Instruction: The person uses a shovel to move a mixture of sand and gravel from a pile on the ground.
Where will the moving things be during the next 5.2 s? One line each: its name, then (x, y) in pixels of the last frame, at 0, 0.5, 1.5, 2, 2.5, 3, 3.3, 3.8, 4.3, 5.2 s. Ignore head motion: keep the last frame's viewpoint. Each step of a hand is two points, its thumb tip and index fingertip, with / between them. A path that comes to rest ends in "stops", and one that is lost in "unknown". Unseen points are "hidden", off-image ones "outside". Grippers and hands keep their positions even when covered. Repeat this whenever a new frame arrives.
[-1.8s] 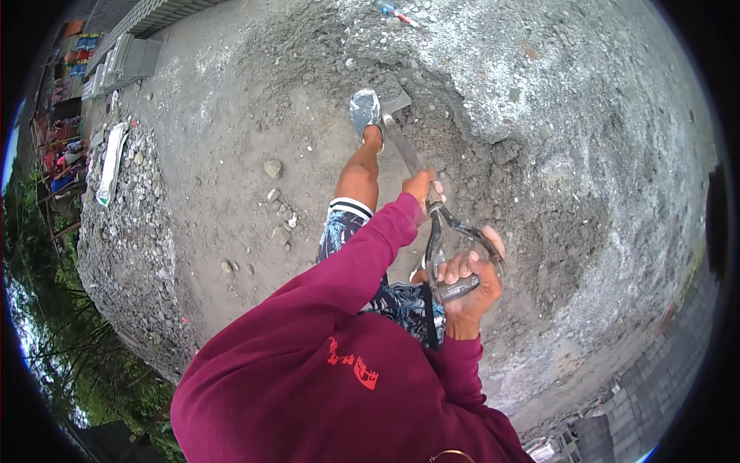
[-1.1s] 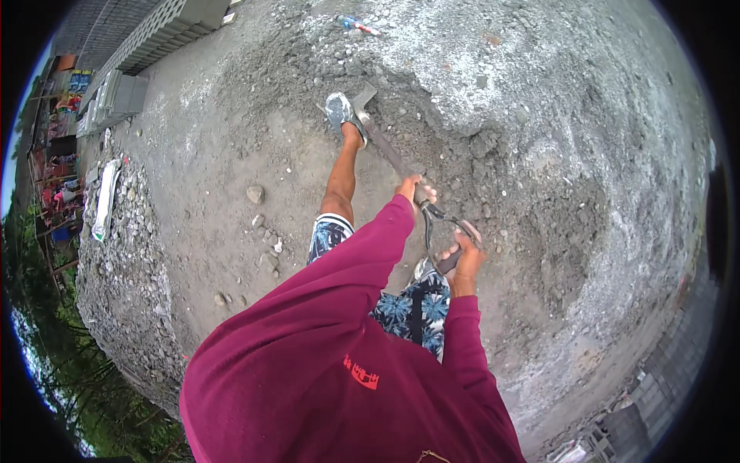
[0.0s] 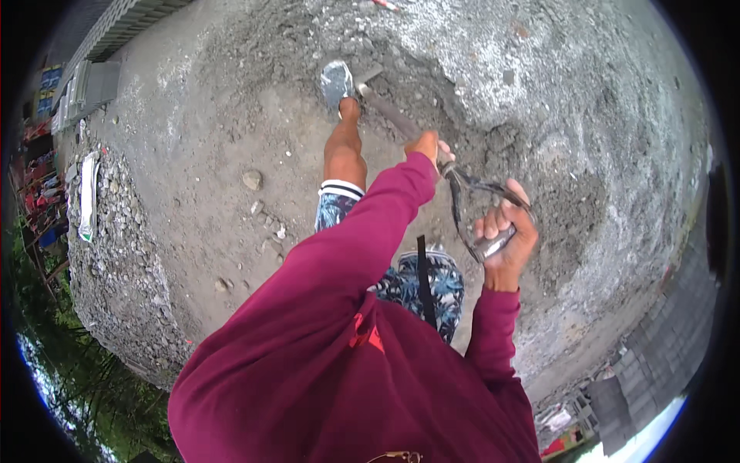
metal shovel with D-handle: (416, 137) (407, 154) (395, 159) (409, 163) (385, 170) (422, 261) (393, 322) (333, 451) (352, 398) (474, 251)
left hand: (430, 159)/(431, 159) (430, 160)/(430, 164) (415, 160)/(414, 164) (404, 131)/(402, 137) (378, 142)/(375, 147) (413, 231)/(414, 231) (372, 313)/(379, 311) (328, 435)/(331, 430) (352, 361)/(360, 356) (476, 237)/(475, 236)
right hand: (497, 219)/(499, 192) (477, 243)/(483, 219) (453, 240)/(458, 221) (474, 253)/(473, 252) (474, 270)/(475, 272) (548, 332)/(547, 332) (506, 343)/(509, 341) outside/(314, 458) (358, 450)/(357, 437) (509, 345)/(511, 320)

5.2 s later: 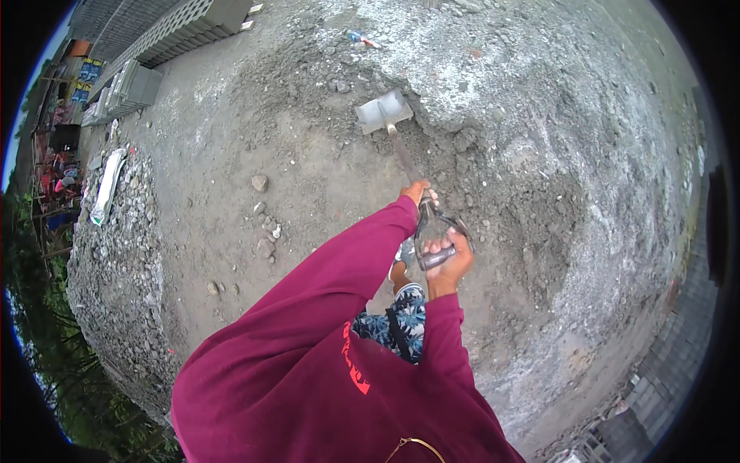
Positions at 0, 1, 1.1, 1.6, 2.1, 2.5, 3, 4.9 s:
metal shovel with D-handle: (413, 176) (406, 127) (401, 124) (393, 126) (395, 140) (395, 158) (387, 142) (317, 387)
left hand: (423, 184)/(424, 187) (423, 142)/(424, 147) (422, 140)/(424, 145) (411, 140)/(413, 147) (411, 151)/(410, 158) (397, 159)/(394, 170) (387, 129)/(386, 135) (324, 353)/(332, 351)
right hand: (455, 247)/(457, 232) (464, 161)/(469, 150) (464, 155)/(468, 145) (438, 166)/(447, 157) (435, 184)/(441, 174) (433, 237)/(434, 237) (424, 218)/(423, 218) (299, 426)/(304, 421)

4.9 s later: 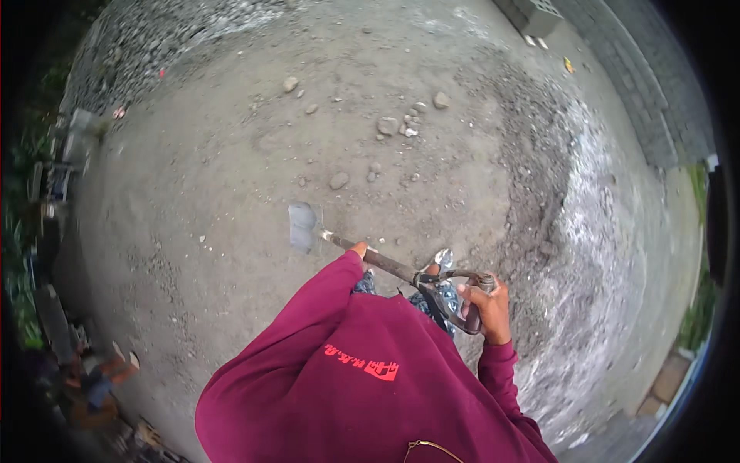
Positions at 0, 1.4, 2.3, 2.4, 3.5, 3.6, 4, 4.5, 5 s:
metal shovel with D-handle: (384, 263) (576, 218) (522, 213) (518, 213) (518, 250) (513, 253) (322, 269) (270, 266) (495, 234)
left hand: (366, 240)/(371, 246) (566, 228)/(564, 230) (517, 229)/(507, 229) (515, 227)/(505, 227) (520, 233)/(515, 234) (513, 237)/(508, 237) (277, 236)/(278, 241) (253, 262)/(247, 258) (484, 217)/(479, 219)
right hand: (464, 288)/(470, 287) (592, 258)/(589, 255) (508, 265)/(507, 263) (502, 266)/(501, 265) (516, 352)/(514, 352) (516, 356)/(514, 356) (419, 300)/(421, 297) (335, 285)/(335, 273) (519, 323)/(519, 311)

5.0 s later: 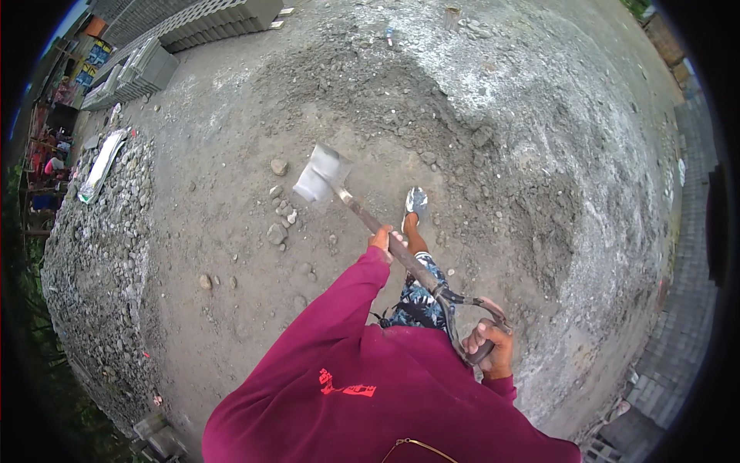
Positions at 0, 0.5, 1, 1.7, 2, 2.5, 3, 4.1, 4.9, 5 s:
metal shovel with D-handle: (398, 250) (415, 67) (410, 4) (403, 23) (400, 53) (411, 74) (412, 72) (378, 39) (378, 86) (371, 85)
left hand: (390, 225)/(390, 229) (422, 81)/(424, 87) (426, 26)/(427, 30) (415, 49)/(418, 52) (409, 72)/(411, 76) (425, 88)/(429, 94) (425, 91)/(427, 95) (384, 54)/(387, 57) (374, 80)/(373, 84) (367, 76)/(366, 79)
right hand: (485, 327)/(485, 300) (465, 79)/(463, 83) outside outside (436, 37)/(441, 37) (463, 76)/(462, 78) (464, 73)/(461, 76) (412, 32)/(414, 32) (439, 109)/(438, 111) (438, 120)/(438, 122)

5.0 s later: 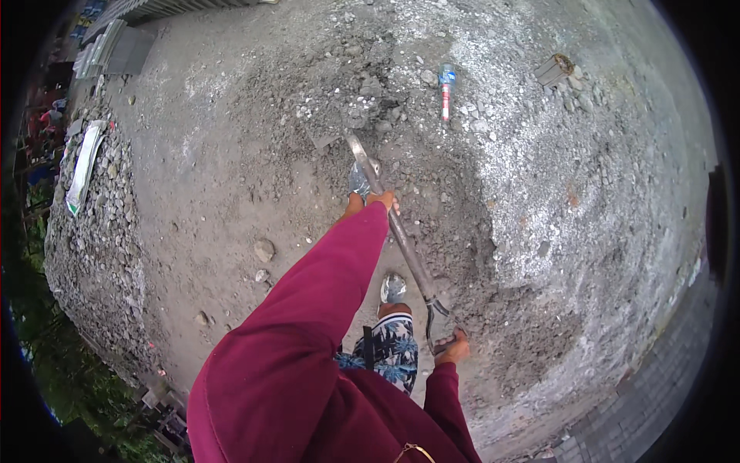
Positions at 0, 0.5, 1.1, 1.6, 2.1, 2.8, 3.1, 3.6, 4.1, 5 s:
metal shovel with D-handle: (393, 220) (393, 337) (260, 450) (277, 444) (349, 434) (417, 364) (415, 301) (402, 265) (396, 260) (417, 338)
left hand: (392, 190)/(388, 192) (389, 309)/(392, 310) (254, 436)/(257, 433) (284, 421)/(290, 417) (366, 407)/(368, 405) (425, 348)/(426, 350) (431, 298)/(430, 299) (412, 263)/(414, 266) (403, 251)/(394, 252) (416, 314)/(413, 313)
right hand: (459, 329)/(457, 334) (496, 430)/(491, 436) (274, 456)/(274, 453) outside/(256, 462) outside (443, 436)/(450, 418) (460, 393)/(473, 368) (441, 365)/(457, 340) (427, 342)/(427, 341) (477, 424)/(475, 424)

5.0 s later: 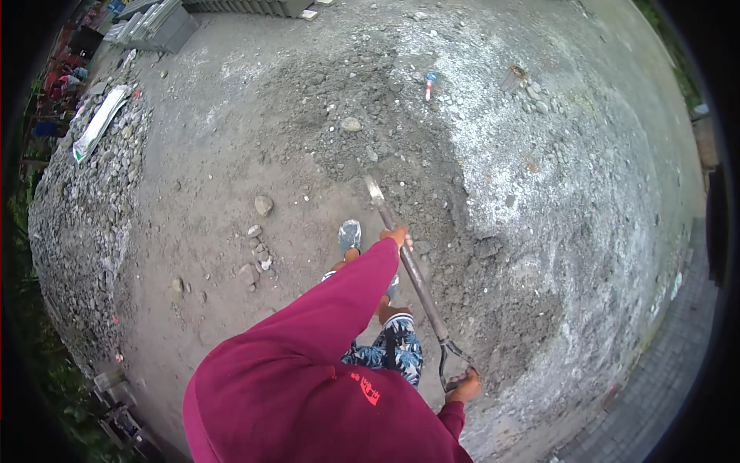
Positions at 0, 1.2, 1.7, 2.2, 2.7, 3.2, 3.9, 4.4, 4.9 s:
metal shovel with D-handle: (404, 252) (225, 446) (298, 387) (383, 337) (393, 304) (394, 270) (384, 274) (394, 331) (264, 436)
left hand: (403, 228)/(399, 231) (233, 432)/(237, 427) (311, 365)/(316, 366) (390, 343)/(386, 345) (403, 332)/(400, 336) (398, 289)/(388, 291) (390, 259)/(387, 260) (402, 322)/(401, 324) (250, 418)/(252, 420)
right hand: (471, 369)/(469, 370) (197, 447)/(198, 441) (347, 457)/(350, 460) (404, 416)/(405, 410) (416, 385)/(416, 377) (410, 346)/(409, 347) (406, 363)/(405, 365) (453, 429)/(455, 429) (335, 446)/(338, 446)

